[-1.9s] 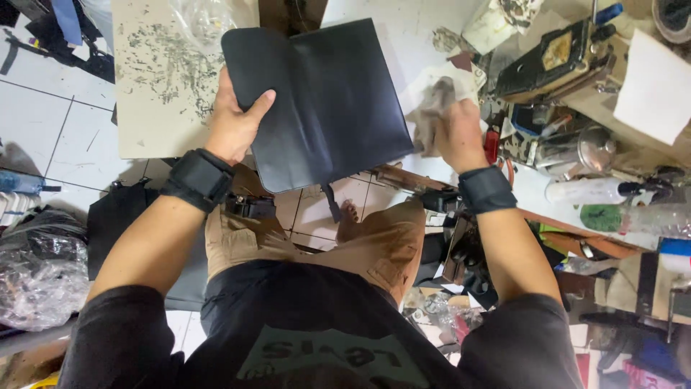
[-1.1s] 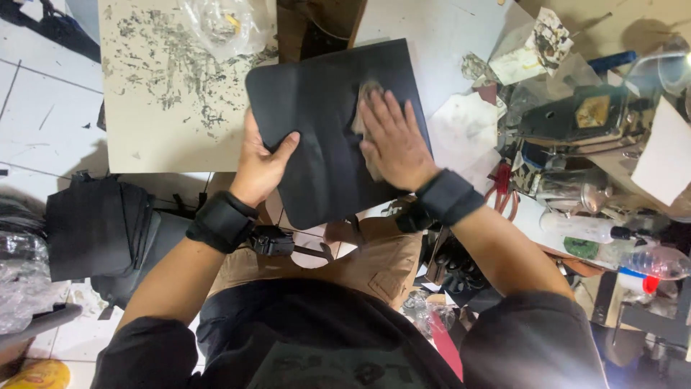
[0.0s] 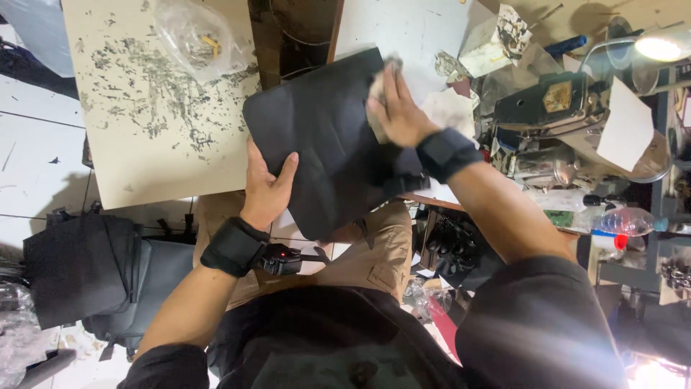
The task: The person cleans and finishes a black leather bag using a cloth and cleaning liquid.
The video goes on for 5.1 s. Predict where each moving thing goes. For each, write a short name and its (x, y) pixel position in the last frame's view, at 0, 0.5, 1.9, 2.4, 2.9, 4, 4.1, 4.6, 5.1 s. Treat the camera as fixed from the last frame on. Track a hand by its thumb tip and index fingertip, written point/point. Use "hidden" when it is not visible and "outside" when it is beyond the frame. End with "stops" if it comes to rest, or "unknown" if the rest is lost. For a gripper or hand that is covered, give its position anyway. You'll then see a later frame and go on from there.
black leather bag: (329, 143) (334, 127) (372, 140) (366, 131) (382, 131) (456, 173) (460, 167) (436, 157) (420, 173)
stained beige cloth: (379, 99) (367, 162) (407, 102) (429, 194) (442, 188) (541, 215) (550, 209) (522, 160) (550, 173)
left hand: (295, 156)/(270, 122) (299, 144)/(257, 116) (346, 136)/(345, 90) (343, 127)/(333, 85) (364, 209)/(392, 175) (525, 162)/(522, 162) (536, 158)/(528, 153) (429, 183)/(449, 133) (404, 154)/(402, 146)
right hand: (373, 104)/(386, 67) (363, 194)/(366, 155) (416, 98)/(400, 76) (428, 188)/(412, 178) (458, 175)/(445, 156) (551, 207)/(558, 192) (566, 197)/(577, 183) (534, 144)/(556, 133) (565, 180)/(581, 165)

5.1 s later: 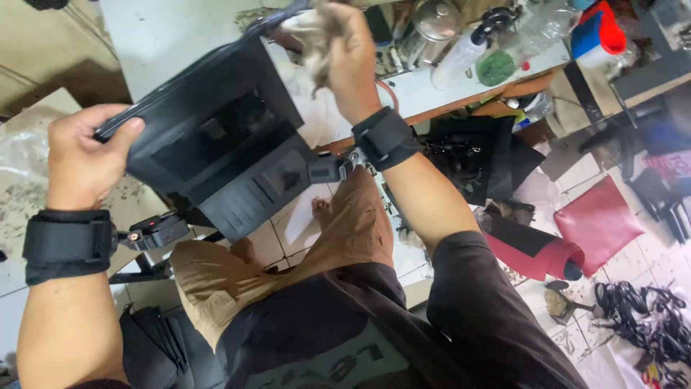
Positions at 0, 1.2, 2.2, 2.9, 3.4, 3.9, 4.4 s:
black leather bag: (216, 130) (187, 130) (185, 123) (178, 126) (175, 129) (173, 125) (170, 145)
white spray bottle with black nozzle: (466, 52) (477, 48) (375, 127) (326, 131) (379, 130) (472, 69) (456, 68)
left hand: (142, 124)/(138, 119) (136, 146)/(126, 136) (132, 152)/(104, 129) (207, 217)/(184, 183) (204, 218)/(183, 186) (176, 217)/(152, 192) (157, 215)/(122, 199)
right hand: (335, 36)/(324, 9) (470, 32)/(522, 5) (355, 106)/(340, 94) (291, 117)/(285, 117) (369, 94)/(364, 87) (498, 32)/(504, 22) (459, 44)/(494, 14)

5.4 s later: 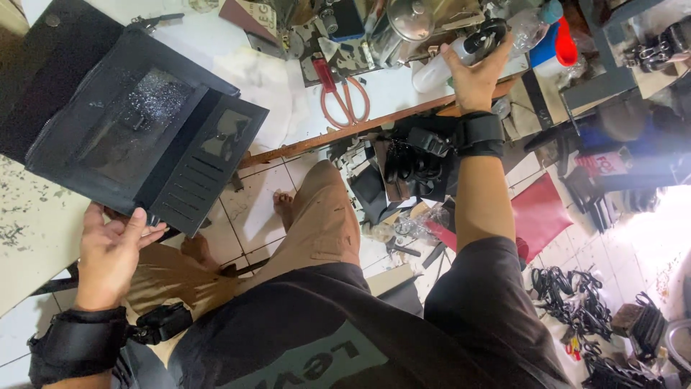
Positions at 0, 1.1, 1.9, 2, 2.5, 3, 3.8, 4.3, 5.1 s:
black leather bag: (127, 117) (131, 113) (113, 127) (115, 131) (115, 145) (105, 128) (115, 138) (115, 142) (117, 156)
stained beige cloth: hidden (469, 67) (223, 166) (221, 165) (310, 120) (269, 92) (166, 155) (170, 175) (58, 102)
white spray bottle with black nozzle: (453, 61) (435, 64) stops
smudged white sheet: (262, 92) (262, 92) (202, 186) (202, 192) (262, 143) (229, 110) (170, 127) stops
left hand: (139, 212)/(117, 193) (148, 207)/(123, 183) outside outside outside/(7, 197) (19, 185)/(22, 179) (16, 181)/(42, 175) (27, 181)/(33, 162) (42, 190)/(30, 156)
right hand: (446, 51)/(510, 30) (440, 72)/(478, 60) (219, 189)/(213, 159) (219, 182)/(214, 162) (307, 124)/(305, 112) (276, 91)/(255, 73) (209, 171)/(168, 172) (213, 184)/(172, 192) (64, 93)/(38, 94)

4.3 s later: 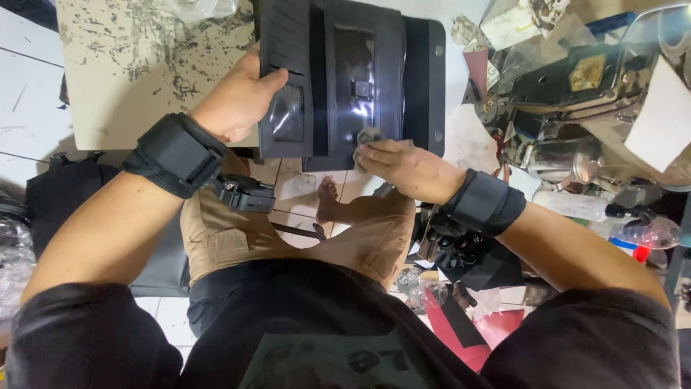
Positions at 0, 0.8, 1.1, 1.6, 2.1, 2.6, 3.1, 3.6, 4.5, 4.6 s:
black leather bag: (348, 84) (348, 96) (347, 85) (354, 79) (360, 99) stops
stained beige cloth: (368, 143) (347, 29) (358, 22) (394, 111) (404, 65) (374, 109) (356, 102) (382, 119) (356, 88) (376, 84)
left hand: (286, 70)/(293, 56) (299, 89)/(306, 56) (296, 84)/(302, 45) (288, 74)/(298, 49) (296, 85)/(301, 48) (292, 79)/(294, 47) (293, 83)/(296, 49) (290, 84)/(290, 48) stops
right hand: (391, 174)/(358, 155) (357, 27)/(343, 14) (368, 20)/(357, 14) (400, 118)/(396, 112) (408, 55)/(402, 42) (380, 113)/(375, 107) (371, 125)/(355, 114) (376, 146)/(377, 140) (376, 87)/(358, 82) (384, 95)/(374, 93)

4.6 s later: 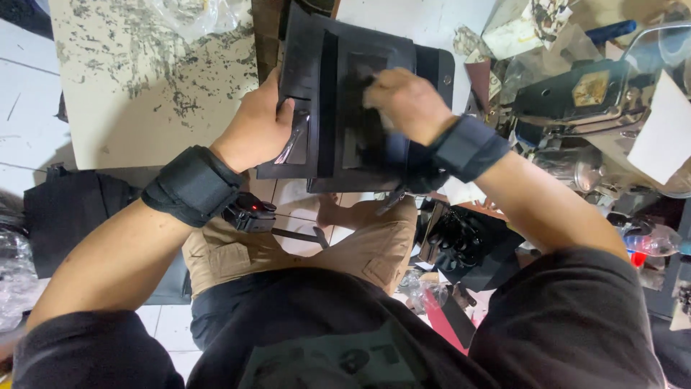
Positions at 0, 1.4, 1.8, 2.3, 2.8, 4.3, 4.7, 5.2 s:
black leather bag: (356, 108) (359, 96) (365, 108) (361, 108) (362, 101) (362, 99) (356, 89) (355, 94)
stained beige cloth: (373, 95) (382, 151) (353, 163) (412, 152) (388, 151) (388, 32) (309, 122) (289, 164)
left hand: (289, 103)/(288, 62) (290, 98)/(287, 70) (292, 95)/(293, 66) (294, 99)/(297, 69) (294, 99)/(294, 66) (303, 104)/(300, 75) (261, 78)/(275, 76) (261, 88)/(301, 91)
right hand: (381, 105)/(370, 103) (381, 179)/(364, 169) (352, 190)/(338, 176) (400, 175)/(393, 159) (393, 174)/(382, 161) (395, 47)/(382, 32) (329, 139)/(307, 133) (295, 187)/(286, 177)

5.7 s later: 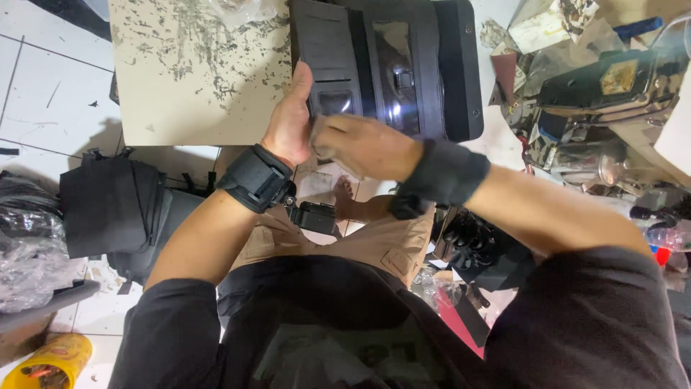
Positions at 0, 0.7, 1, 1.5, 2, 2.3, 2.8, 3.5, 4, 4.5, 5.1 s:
black leather bag: (387, 73) (391, 86) (381, 83) (384, 91) (381, 87) (384, 86) (387, 89) (410, 90) (412, 93) (413, 83) (412, 86)
stained beige cloth: (322, 136) (305, 58) (335, 79) (343, 33) (319, 151) (320, 147) (305, 31) (396, 150) (370, 138) (373, 116) (370, 107)
left hand: (298, 71)/(317, 63) (312, 88)/(343, 83) (304, 83)/(332, 73) (307, 92)/(317, 88) (300, 78)/(314, 60) (299, 75)/(312, 59) (312, 83)/(346, 80) (333, 68)/(342, 28) (366, 112)/(401, 79) (366, 136)/(369, 82) (377, 173)/(354, 77)
right hand: (328, 155)/(321, 147) (310, 66)/(302, 55) (345, 88)/(332, 86) (339, 28)/(337, 22) (328, 174)/(324, 166) (331, 166)/(328, 159) (310, 35)/(301, 19) (403, 160)/(400, 151) (373, 170)/(366, 156) (378, 115)/(370, 99) (383, 119)/(371, 99)

